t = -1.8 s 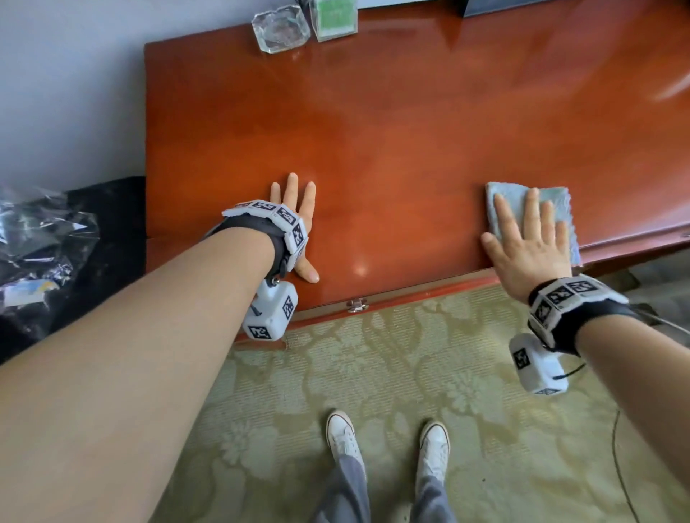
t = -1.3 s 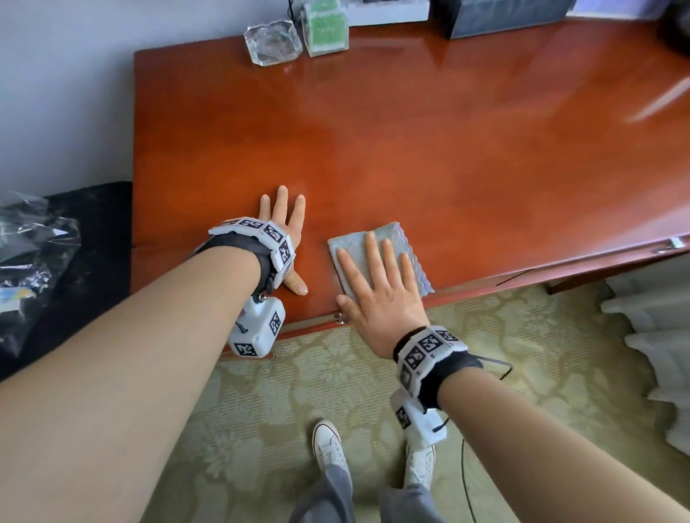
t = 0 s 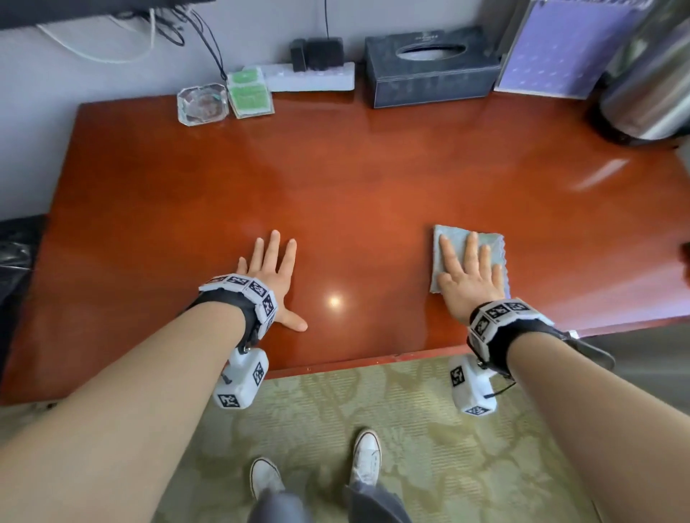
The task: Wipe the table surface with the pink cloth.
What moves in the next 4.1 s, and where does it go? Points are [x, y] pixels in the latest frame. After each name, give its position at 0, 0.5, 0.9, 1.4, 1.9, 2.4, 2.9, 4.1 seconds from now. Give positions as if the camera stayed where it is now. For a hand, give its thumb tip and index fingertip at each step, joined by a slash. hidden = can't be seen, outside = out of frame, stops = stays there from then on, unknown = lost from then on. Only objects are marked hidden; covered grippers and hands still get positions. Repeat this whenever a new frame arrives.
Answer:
light grey-blue cloth: [470, 262] [338, 252] [412, 212] [351, 219] [332, 194] [389, 161] [288, 145] [267, 130]
left hand: [303, 330]/[291, 243] [309, 330]/[288, 245] [311, 331]/[289, 244] [309, 333]/[291, 244] [279, 229]/[247, 176] [270, 234]/[235, 178] [269, 232]/[234, 176] [273, 193]/[228, 145]
right hand: [444, 273]/[445, 237] [314, 279]/[306, 241] [383, 228]/[386, 194] [332, 243]/[322, 206] [305, 214]/[305, 176] [364, 179]/[369, 147] [261, 165]/[261, 131] [238, 138]/[242, 114]

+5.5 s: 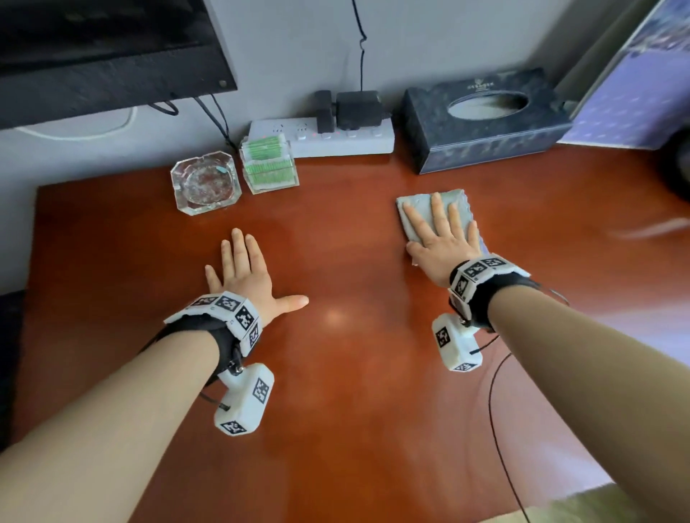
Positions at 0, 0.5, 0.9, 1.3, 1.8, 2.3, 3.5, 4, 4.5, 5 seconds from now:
light grey-blue cloth: [440, 226] [471, 223] [547, 205] [551, 192] [534, 189] [484, 181] [437, 146] [511, 155] [520, 206] [521, 212]
dark tissue box: [485, 119] [485, 119] [485, 119] [487, 113] [493, 103] [498, 62] [482, 44] [485, 51] [489, 122] [485, 113]
left hand: [309, 298]/[249, 236] [305, 297]/[248, 241] [440, 179]/[428, 178] [467, 165]/[476, 116] [463, 142]/[478, 108] [465, 98]/[479, 66] [452, 72]/[463, 46] [456, 81]/[469, 49] [460, 145]/[472, 128] [461, 150]/[469, 125]
right hand: [414, 243]/[408, 204] [438, 238]/[435, 200] [520, 218]/[514, 180] [519, 210]/[516, 170] [503, 210]/[498, 170] [473, 201]/[462, 168] [405, 164]/[406, 136] [484, 172]/[486, 137] [496, 227]/[493, 187] [497, 237]/[495, 193]

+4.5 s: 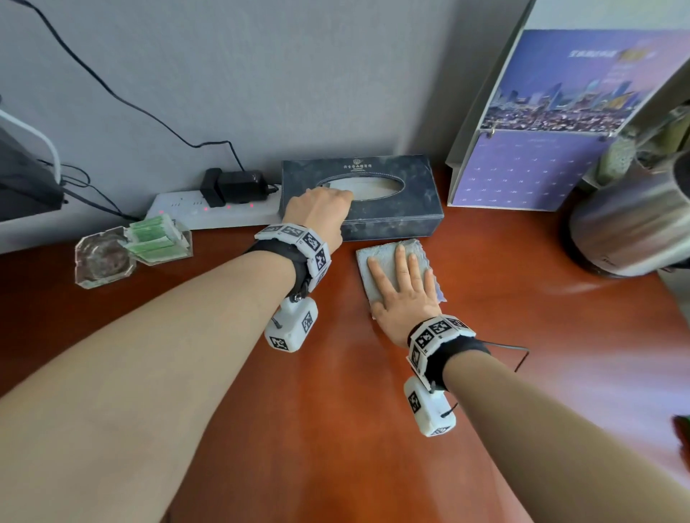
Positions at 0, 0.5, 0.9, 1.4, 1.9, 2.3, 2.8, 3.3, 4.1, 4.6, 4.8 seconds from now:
light grey-blue cloth: [399, 276] [399, 283] [399, 284] [392, 289] [378, 282] [302, 275] [306, 279] [317, 317] [537, 373] [564, 364] [612, 363]
dark tissue box: [363, 196] [367, 184] [367, 183] [365, 181] [362, 186] stops
left hand: [329, 222]/[343, 204] [340, 222]/[348, 198] [337, 219]/[351, 192] [341, 228]/[345, 186] [228, 329]/[204, 290] [231, 340]/[190, 308] [233, 340]/[189, 306] [232, 336]/[190, 305] [346, 376]/[315, 322] [411, 392]/[388, 330] [410, 391]/[388, 330]
right hand: [375, 297]/[374, 257] [375, 307]/[374, 264] [375, 306]/[373, 263] [368, 313]/[369, 269] [348, 302]/[352, 258] [272, 300]/[275, 258] [296, 302]/[285, 265] [283, 330]/[295, 291] [491, 378]/[511, 340] [534, 376]/[539, 336] [570, 367]/[585, 330]

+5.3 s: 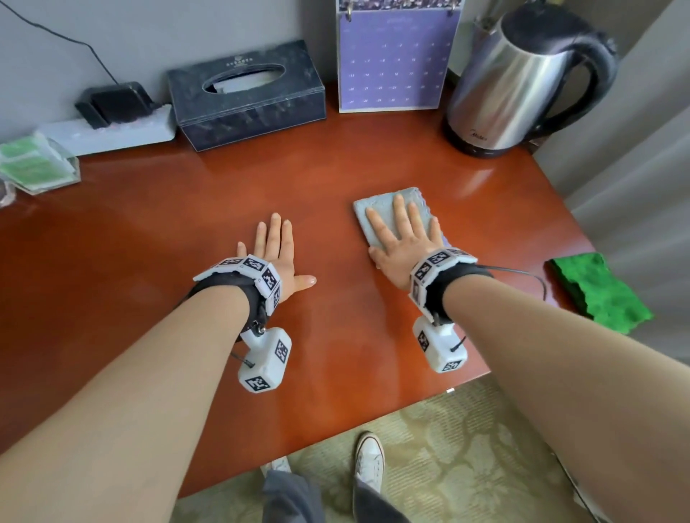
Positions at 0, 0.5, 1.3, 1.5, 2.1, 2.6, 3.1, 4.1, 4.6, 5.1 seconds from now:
light grey-blue cloth: [398, 222] [408, 222] [414, 206] [364, 199] [391, 167] [332, 170] [392, 148] [400, 145] [358, 162] [373, 149]
steel electric kettle: [514, 82] [514, 82] [514, 82] [514, 82] [514, 82] [514, 82] [514, 82] [514, 82] [514, 82] [501, 93]
left hand: [312, 280]/[286, 226] [314, 278]/[287, 225] [315, 278]/[287, 225] [317, 278]/[287, 224] [317, 280]/[285, 223] [312, 271]/[287, 219] [323, 239]/[295, 169] [328, 239]/[292, 171] [352, 200]/[310, 150] [432, 181]/[385, 142]
right hand: [374, 245]/[372, 209] [372, 241]/[380, 204] [381, 219]/[390, 189] [332, 213]/[336, 182] [374, 181]/[369, 152] [320, 194]/[308, 157] [370, 165]/[372, 134] [373, 161]/[376, 128] [409, 163]/[389, 158] [547, 128]/[558, 125]

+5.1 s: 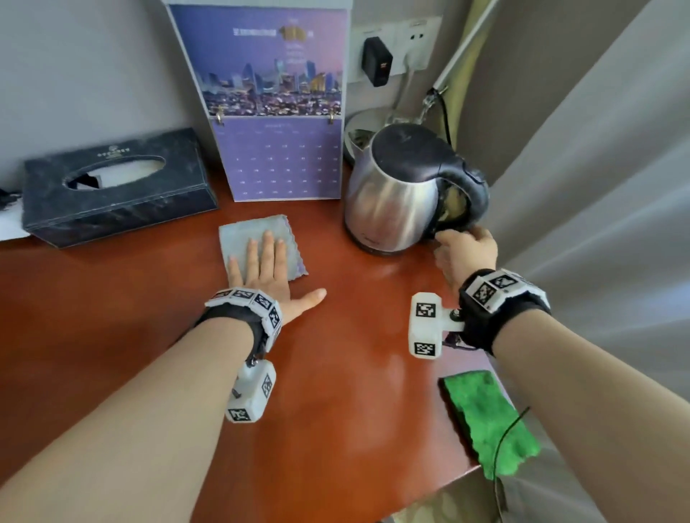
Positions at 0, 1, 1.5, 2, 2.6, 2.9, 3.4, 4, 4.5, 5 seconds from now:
light grey-blue cloth: [261, 250] [373, 218] [393, 252] [408, 251] [372, 277] [347, 308] [320, 264] [386, 304] [371, 377] [368, 407]
steel electric kettle: [400, 190] [486, 183] [471, 184] [466, 163] [408, 184] [405, 188] [397, 187] [388, 187] stops
left hand: [324, 286]/[279, 239] [425, 263]/[390, 212] [443, 311]/[411, 247] [457, 308]/[426, 247] [421, 328]/[392, 269] [389, 368]/[366, 299] [376, 307]/[337, 256] [436, 369]/[407, 299] [411, 466]/[381, 388] [417, 500]/[390, 403]
right hand: [437, 237]/[452, 227] [550, 187]/[545, 192] [542, 186]/[535, 190] [531, 174]/[525, 183] [474, 185]/[470, 191] [473, 191]/[470, 195] [453, 194]/[454, 198] [456, 279]/[456, 290] [470, 327]/[460, 309] [450, 365]/[444, 321]

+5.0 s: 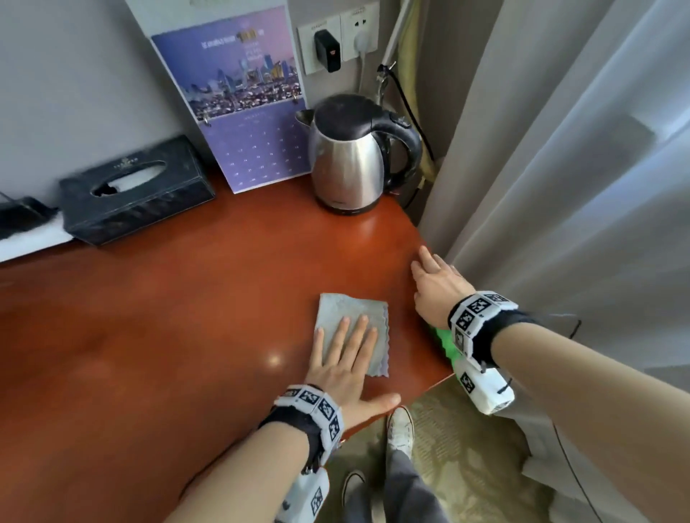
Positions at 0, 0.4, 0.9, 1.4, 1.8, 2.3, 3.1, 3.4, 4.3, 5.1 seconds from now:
light grey-blue cloth: [351, 334] [312, 364] [178, 377] [309, 410] [132, 506] [342, 416] [353, 396] [228, 479] outside outside
left hand: [397, 399]/[371, 331] [360, 415]/[333, 350] [245, 385]/[201, 354] [359, 444]/[324, 390] [223, 479]/[162, 459] [387, 446]/[362, 399] [377, 419]/[373, 397] [260, 484]/[249, 462] outside outside
right hand: [419, 294]/[413, 261] [378, 340]/[366, 297] [377, 349]/[366, 301] [388, 350]/[370, 312] [383, 356]/[367, 313] [401, 357]/[366, 323] [412, 353]/[370, 326] [416, 357]/[370, 327] [302, 445]/[299, 395] outside/[136, 491]

